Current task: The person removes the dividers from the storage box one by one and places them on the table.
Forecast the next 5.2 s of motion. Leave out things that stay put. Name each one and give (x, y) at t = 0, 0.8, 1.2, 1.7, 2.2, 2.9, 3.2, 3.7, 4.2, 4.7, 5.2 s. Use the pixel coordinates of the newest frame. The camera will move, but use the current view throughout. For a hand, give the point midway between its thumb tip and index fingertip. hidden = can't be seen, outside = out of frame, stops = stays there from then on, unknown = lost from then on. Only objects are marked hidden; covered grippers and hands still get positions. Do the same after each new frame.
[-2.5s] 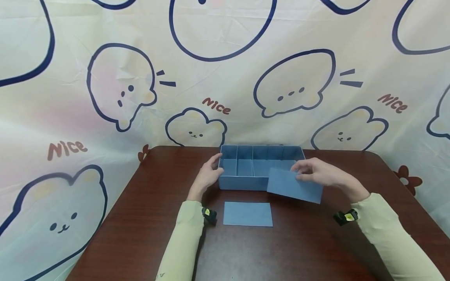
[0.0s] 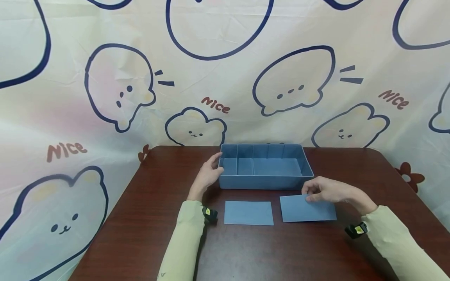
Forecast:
right hand: (300, 200) (300, 202) (297, 203) (295, 205) (294, 203) (294, 194) (291, 184) (287, 176) (280, 170) (274, 163) (268, 158)

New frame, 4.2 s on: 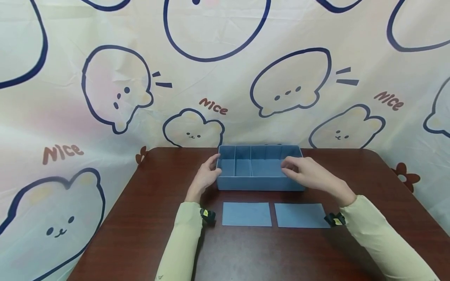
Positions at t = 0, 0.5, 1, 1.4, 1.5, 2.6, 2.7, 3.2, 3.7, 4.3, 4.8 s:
right hand: (278, 171) (272, 163) (266, 159) (262, 158) (262, 158) (252, 157) (251, 158) (249, 159) stops

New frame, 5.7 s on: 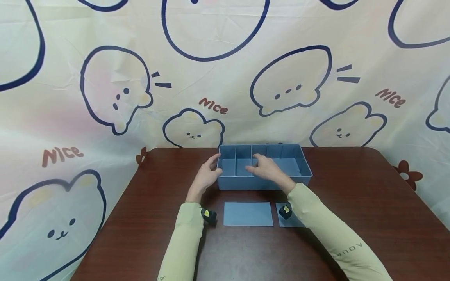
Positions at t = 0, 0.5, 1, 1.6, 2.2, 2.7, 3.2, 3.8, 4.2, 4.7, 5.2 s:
right hand: (245, 162) (244, 162) (245, 162) (246, 161) (246, 159) (247, 159) (246, 158) (246, 155) (247, 154) stops

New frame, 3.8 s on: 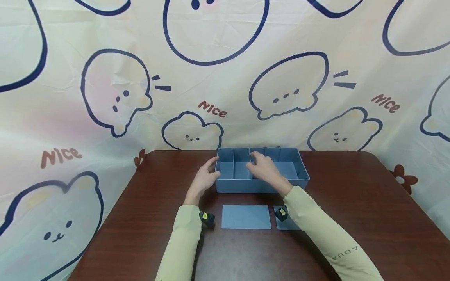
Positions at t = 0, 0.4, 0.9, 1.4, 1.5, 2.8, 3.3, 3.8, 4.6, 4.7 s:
blue plastic divider: (250, 162) (250, 160) (251, 159) (251, 158) (251, 158) (251, 156) (252, 154) (254, 152) (263, 149) (265, 149)
right hand: (245, 158) (246, 157) (246, 155) (246, 154) (246, 154) (247, 150) (249, 147) (255, 145) (265, 143) (268, 143)

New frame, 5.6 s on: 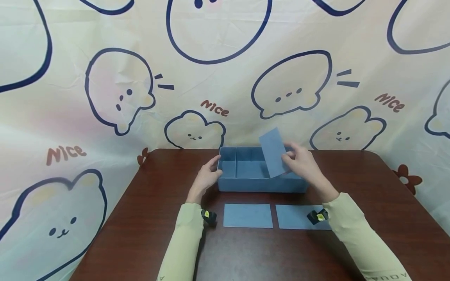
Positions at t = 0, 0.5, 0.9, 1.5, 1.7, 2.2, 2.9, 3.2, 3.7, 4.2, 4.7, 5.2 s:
blue plastic divider: (274, 153) (277, 155) (281, 158) (291, 158) (293, 158) (302, 160) (313, 165) (321, 166) (327, 169) (331, 170) (333, 173) (334, 181)
right hand: (278, 149) (281, 151) (287, 154) (296, 154) (298, 154) (308, 157) (320, 162) (329, 164) (334, 169) (338, 171) (339, 174) (340, 181)

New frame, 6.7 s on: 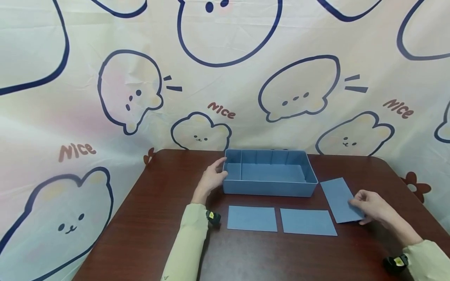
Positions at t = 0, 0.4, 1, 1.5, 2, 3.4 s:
right hand: (347, 203) (348, 207) (350, 206) (352, 205) (352, 201) (328, 176)

